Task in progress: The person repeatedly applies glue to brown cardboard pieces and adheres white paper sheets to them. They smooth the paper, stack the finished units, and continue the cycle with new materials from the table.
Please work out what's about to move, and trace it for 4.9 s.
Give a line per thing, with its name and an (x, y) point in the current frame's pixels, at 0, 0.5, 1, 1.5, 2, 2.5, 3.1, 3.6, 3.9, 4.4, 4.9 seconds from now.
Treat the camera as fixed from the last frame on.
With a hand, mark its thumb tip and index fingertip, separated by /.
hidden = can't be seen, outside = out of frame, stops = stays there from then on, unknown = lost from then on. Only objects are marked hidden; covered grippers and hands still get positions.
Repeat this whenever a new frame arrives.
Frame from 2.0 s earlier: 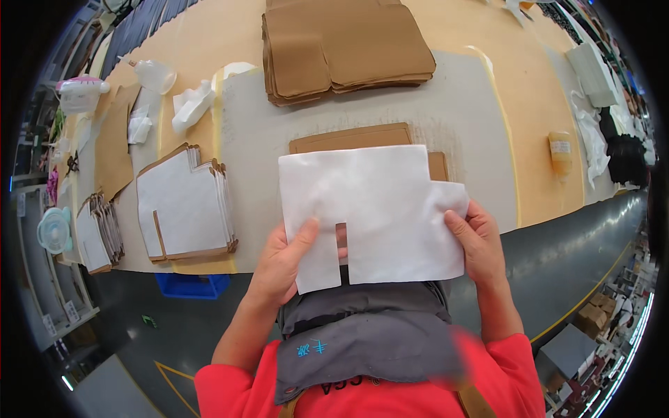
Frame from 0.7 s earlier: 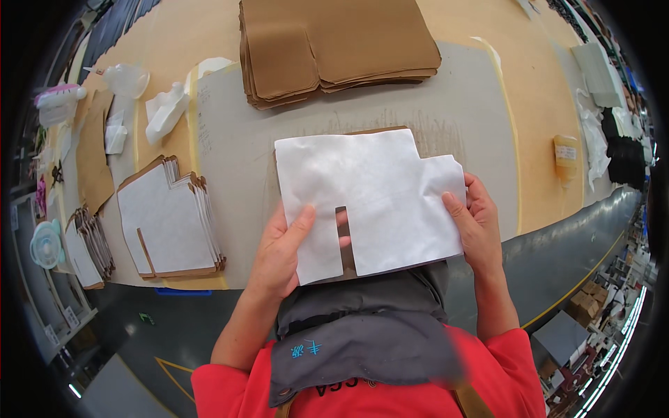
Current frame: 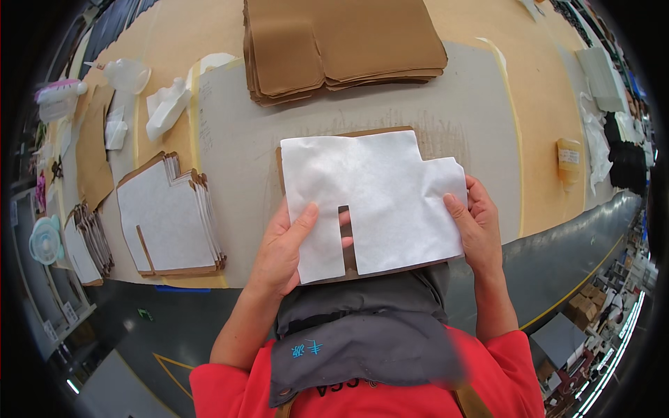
left hand: (313, 204)/(323, 183) (310, 203)/(317, 181) (314, 209)/(292, 161) (319, 208)/(298, 167) (318, 230)/(294, 179) (315, 233)/(288, 183) (306, 230)/(288, 180) (400, 204)/(420, 179) (403, 204)/(423, 179) (409, 212)/(438, 200) (372, 214)/(414, 197)

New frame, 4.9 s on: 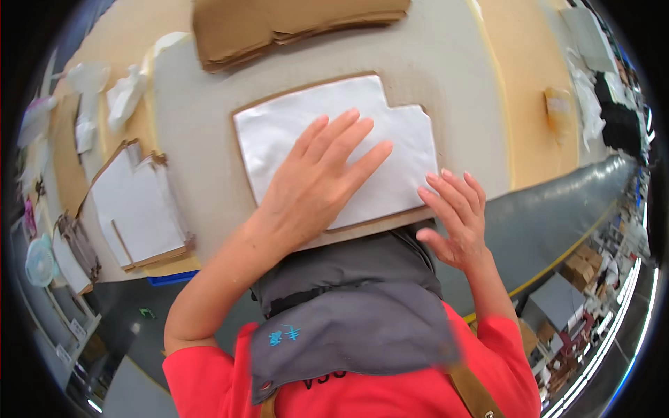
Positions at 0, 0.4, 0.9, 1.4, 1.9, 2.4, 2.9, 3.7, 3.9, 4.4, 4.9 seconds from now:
white notched paper sheet: (337, 152) (337, 152) (337, 152) (337, 152) (337, 152) (337, 152) (337, 152) (339, 146) (338, 150) (343, 145) (428, 281)
left hand: (342, 170)/(386, 147) (298, 147)/(312, 112) (279, 144)/(265, 96) (322, 259)/(326, 204) (290, 127)/(260, 87) (297, 179)/(256, 137) (281, 136)/(237, 100) (236, 144)/(223, 113) (240, 138)/(239, 107) (246, 138)/(274, 122) (244, 133)/(275, 118)
right hand: (417, 231)/(424, 190) (339, 185)/(337, 105) (381, 151)/(395, 83) (366, 260)/(344, 209) (294, 143)/(313, 73) unknown

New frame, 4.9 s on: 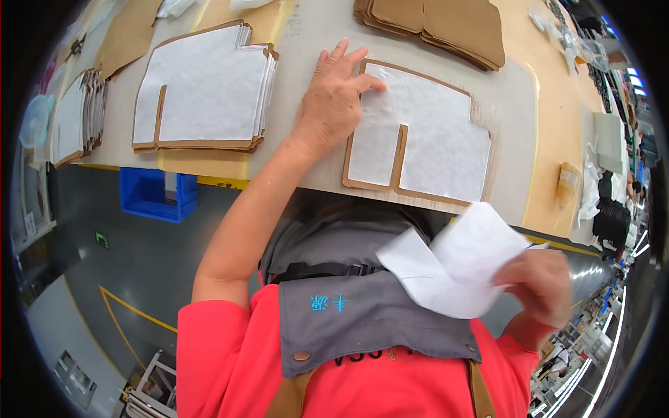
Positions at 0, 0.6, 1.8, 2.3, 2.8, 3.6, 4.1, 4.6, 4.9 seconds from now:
white notched paper sheet: (460, 261) (528, 165) (529, 150) stops
white notched paper lining sheet: (420, 134) (420, 134) (416, 133) (432, 118) (181, 90) (200, 84) stops
brown notched cardboard piece: (420, 134) (420, 134) (415, 133) (432, 118) (181, 90) (200, 84) stops
brown notched cardboard piece: (437, 21) (437, 21) (437, 21) (437, 21) (437, 21) (433, 3) outside (483, 20) (428, 110)
left hand: (348, 84)/(379, 87) (412, 217)/(438, 178) (400, 247)/(429, 205) (351, 121)/(359, 113) (138, 98)/(142, 94) (218, 44)/(218, 30) outside outside (367, 98)/(361, 59)
right hand: (502, 289)/(504, 284) (547, 131)/(545, 131) (453, 99)/(461, 91) (507, 119)/(506, 110) (230, 36)/(241, 30) (401, 30)/(399, 28) (424, 5)/(424, 4) (523, 39)/(502, 26) (502, 118)/(489, 110)

